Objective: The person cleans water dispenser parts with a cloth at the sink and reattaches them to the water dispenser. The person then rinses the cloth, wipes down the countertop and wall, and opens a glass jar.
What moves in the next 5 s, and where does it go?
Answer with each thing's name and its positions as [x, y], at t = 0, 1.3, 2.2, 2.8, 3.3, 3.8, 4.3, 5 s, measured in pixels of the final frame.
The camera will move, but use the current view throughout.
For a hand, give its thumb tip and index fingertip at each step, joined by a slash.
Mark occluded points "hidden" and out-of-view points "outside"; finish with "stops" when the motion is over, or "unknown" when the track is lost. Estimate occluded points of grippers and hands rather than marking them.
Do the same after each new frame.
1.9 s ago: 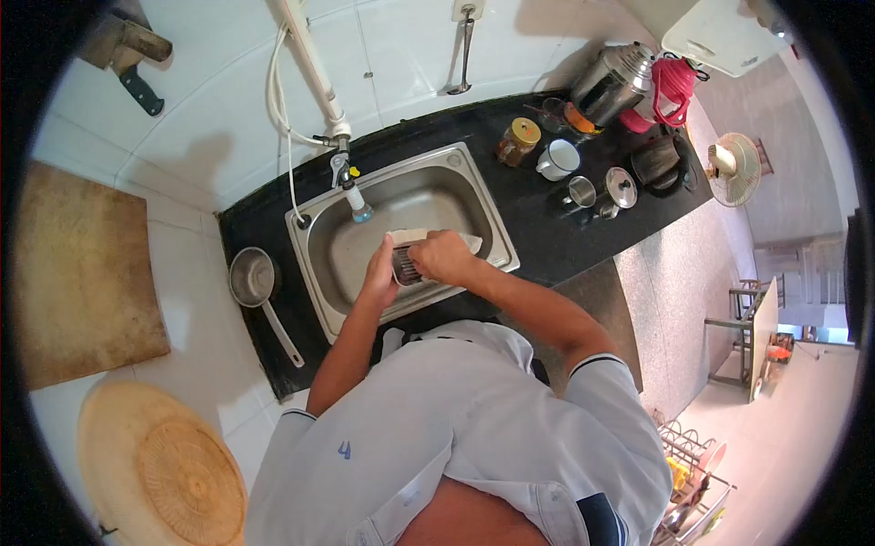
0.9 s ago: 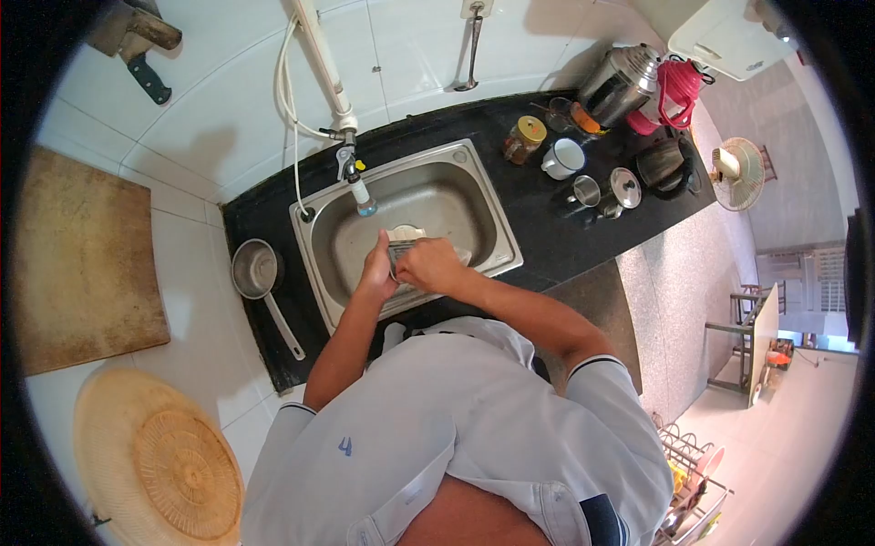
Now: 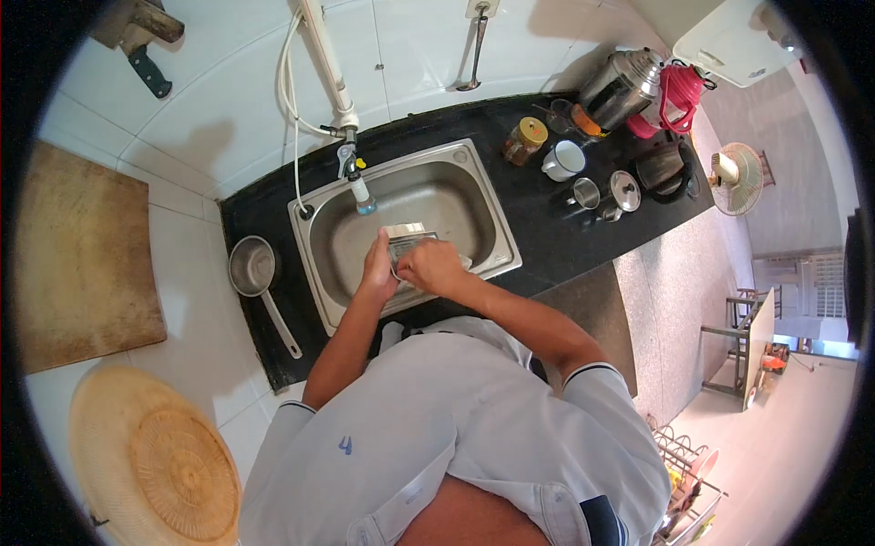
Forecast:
cream plastic drip tray: [405, 235] [394, 223] [400, 212] [417, 207] stops
gray slotted drip tray grille: [405, 248] [406, 242] [406, 230] [407, 217] [413, 214] [411, 218] stops
gray cleaning cloth: [462, 262] [464, 271] [423, 267] [430, 268] [438, 266] stops
left hand: [380, 230]/[402, 229] [373, 239]/[383, 228] [401, 220]/[360, 210] [415, 225]/[395, 192] [426, 231]/[404, 187] [427, 234]/[408, 197] stops
right hand: [406, 275]/[408, 271] [449, 244]/[437, 226] [430, 249]/[430, 216] [427, 249]/[425, 209] [433, 241]/[431, 206] stops

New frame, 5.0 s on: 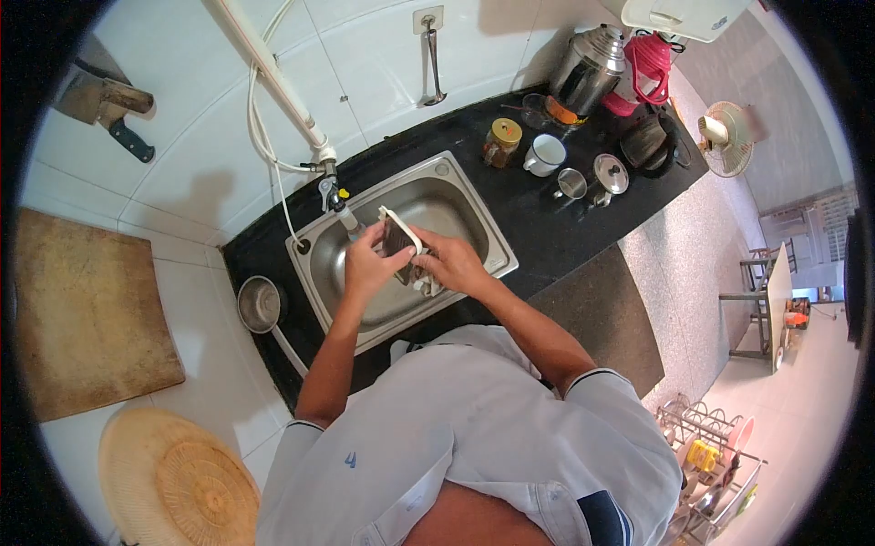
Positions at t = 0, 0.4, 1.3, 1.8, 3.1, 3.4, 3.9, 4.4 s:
cream plastic drip tray: [403, 229] [398, 221] [415, 208] [408, 210] [412, 234] [414, 235] [414, 225] [434, 237]
gray slotted drip tray grille: [396, 244] [413, 243] [423, 231] [417, 231] [424, 251] [425, 251] [428, 241] [422, 232]
gray cleaning cloth: [425, 280] [437, 279] [450, 273] [442, 274] [440, 300] [440, 300] [445, 289] [433, 287]
left hand: [407, 251]/[390, 222] [399, 247]/[390, 230] [382, 248]/[374, 232] [405, 260]/[392, 240] [407, 275]/[398, 256] [410, 277]/[401, 258] [416, 272]/[399, 239] [416, 256]/[405, 240]
right hand: [417, 260]/[411, 226] [436, 255]/[426, 230] [460, 238]/[449, 234] [452, 240]/[441, 234] [433, 277]/[425, 263] [434, 276]/[426, 263] [448, 260]/[434, 256] [434, 257]/[421, 246]

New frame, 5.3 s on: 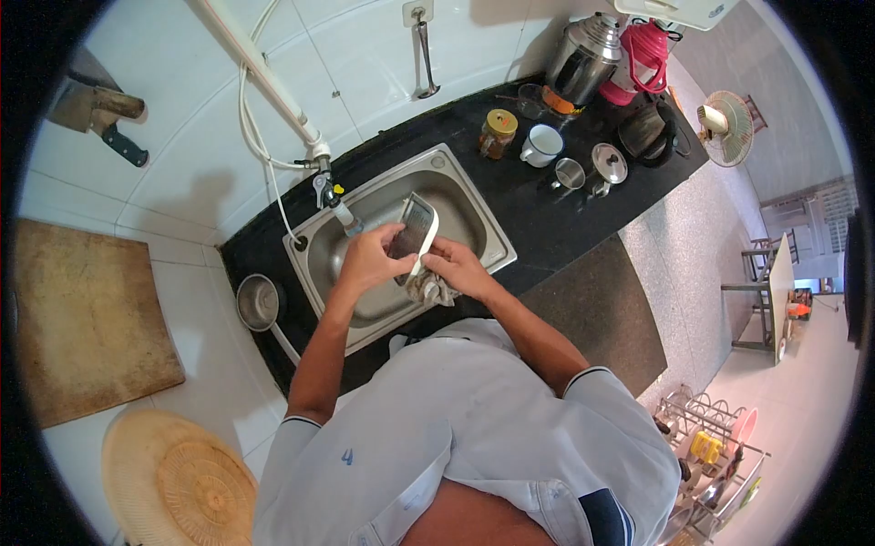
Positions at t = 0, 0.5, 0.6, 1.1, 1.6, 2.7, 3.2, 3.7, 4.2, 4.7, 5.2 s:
cream plastic drip tray: [427, 235] [430, 235] [430, 234] [428, 237] [413, 229] [383, 219] [356, 239] [363, 242] [369, 238] stops
gray slotted drip tray grille: [413, 229] [415, 232] [415, 231] [414, 234] [433, 239] hidden [372, 221] [383, 221] [387, 212] [404, 205] [410, 213]
gray cleaning cloth: [431, 288] [434, 295] [434, 295] [434, 298] [448, 292] hidden hidden [422, 294] [419, 290] [430, 280] [411, 273]
left hand: [414, 260]/[402, 227] [417, 260]/[404, 235] [418, 258]/[404, 234] [416, 258]/[402, 238] [382, 222]/[365, 206] [364, 218]/[374, 211] [348, 219]/[372, 198] [357, 231]/[377, 203] [376, 232]/[385, 200] [345, 237]/[362, 214] [362, 237]/[376, 222]
right hand: [425, 259]/[414, 245] [420, 275]/[416, 247] [420, 274]/[415, 245] [422, 278]/[414, 248] [448, 265]/[430, 248] [415, 254]/[412, 238] [402, 273]/[400, 264] [398, 258]/[404, 255] [401, 253]/[407, 236] [417, 244]/[418, 233] [386, 239]/[409, 228]

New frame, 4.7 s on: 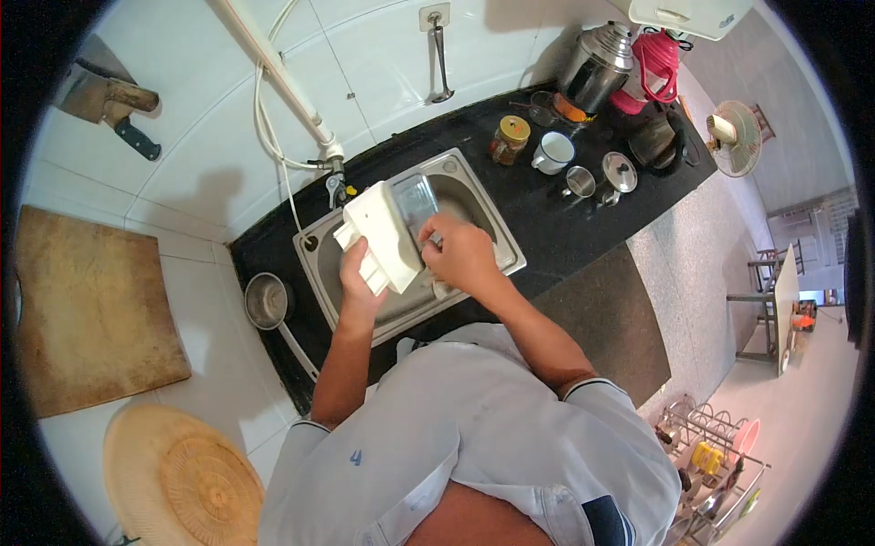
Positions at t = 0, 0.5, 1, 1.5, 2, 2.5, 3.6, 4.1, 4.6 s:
cream plastic drip tray: [380, 239] [386, 239] [395, 249] [394, 264] [394, 279] [389, 280] [391, 253] [390, 268] [402, 275]
gray slotted drip tray grille: [418, 209] [424, 217] [454, 225] [527, 222] [538, 237] [523, 229] stops
gray cleaning cloth: [442, 284] [422, 277] [472, 274] [540, 266] [542, 286] [504, 264] [365, 215] [376, 241] [387, 245]
left hand: [359, 238]/[375, 216] [375, 239]/[388, 225] [362, 242]/[399, 217] [366, 262]/[384, 249] [369, 273]/[385, 265] [368, 277]/[380, 271] [376, 250]/[383, 247] [374, 252]/[384, 247] [380, 252]/[390, 253]
right hand: [430, 248]/[431, 237] [399, 242]/[421, 231] [457, 236]/[457, 226] [535, 234]/[532, 235] [543, 255]/[541, 263] [507, 223]/[495, 234] [336, 196]/[333, 179] [379, 246]/[379, 228] [384, 245]/[387, 233]

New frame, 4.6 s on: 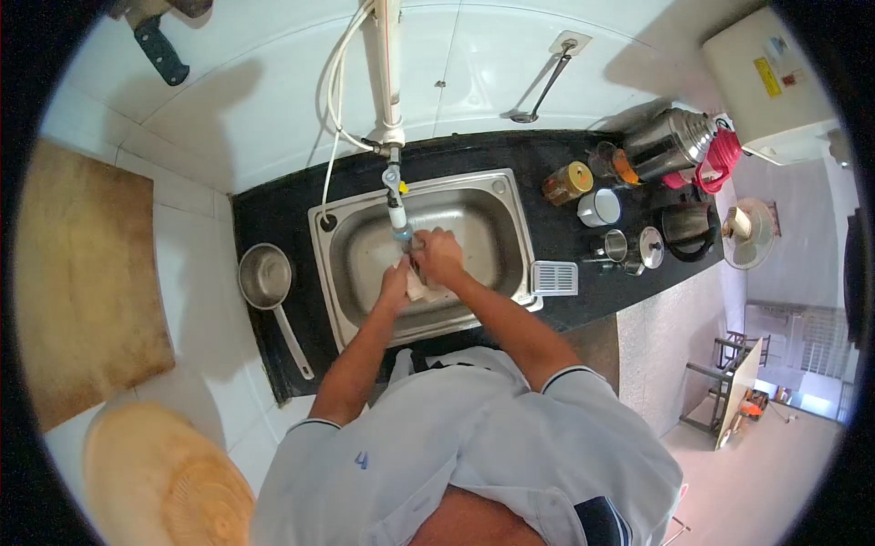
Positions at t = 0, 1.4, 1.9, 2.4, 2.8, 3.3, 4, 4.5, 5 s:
cream plastic drip tray: [420, 284] [399, 252] [404, 265] [407, 256] [398, 251] [422, 279] [412, 262] stops
gray cleaning cloth: [417, 253] [411, 274] [412, 264] [426, 232] [415, 265] [412, 256] stops
left hand: [404, 255]/[411, 256] [387, 249]/[388, 244] [393, 251]/[397, 248] [387, 246]/[389, 242] [386, 246]/[384, 241] [399, 261]/[400, 257] [397, 254]/[391, 249] stops
right hand: [415, 252]/[420, 239] [420, 280]/[415, 273] [410, 255]/[412, 244] [434, 238]/[433, 227] [424, 267]/[421, 263] [414, 243]/[415, 233] [411, 190]/[420, 167] [389, 194]/[399, 177] [390, 187]/[402, 163]

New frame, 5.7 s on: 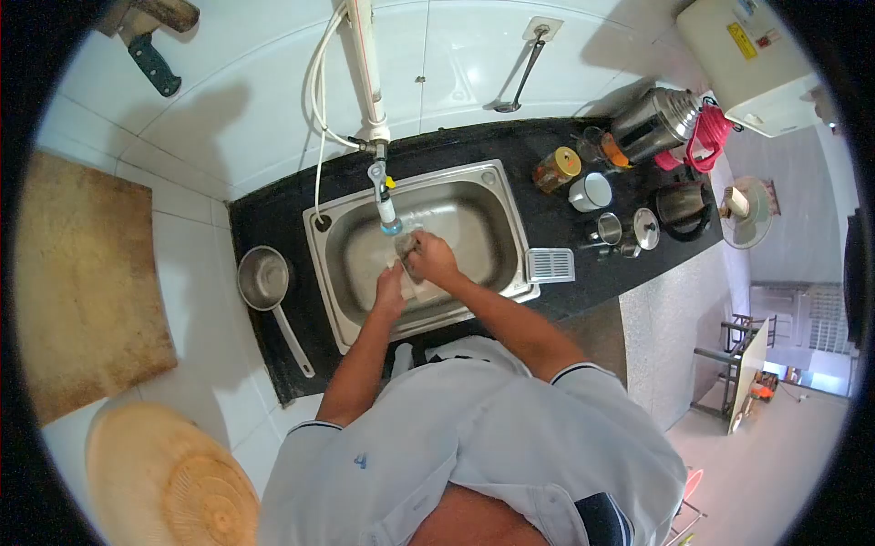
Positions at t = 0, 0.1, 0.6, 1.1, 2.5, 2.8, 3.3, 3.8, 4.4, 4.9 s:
cream plastic drip tray: [409, 277] [408, 279] [422, 276] [404, 246] [447, 259] [443, 260] [450, 234] [504, 217] [455, 253] [389, 237]
gray cleaning cloth: [407, 250] [405, 244] [409, 251] [408, 273] [475, 262] [473, 263] [474, 291] [477, 304] stops
left hand: [397, 261]/[406, 259] [395, 259]/[404, 255] [397, 257]/[405, 256] [387, 248]/[392, 248] [439, 272]/[446, 256] [433, 273]/[441, 259] [421, 230]/[430, 224] [483, 215]/[488, 210] [442, 255]/[438, 245] [374, 244]/[376, 241]
right hand: [412, 252]/[413, 237] [409, 249]/[411, 236] [412, 253]/[409, 244] [417, 277]/[420, 272] [478, 263]/[480, 254] [478, 262]/[480, 255] [486, 281]/[483, 276] [483, 300]/[476, 293] stops

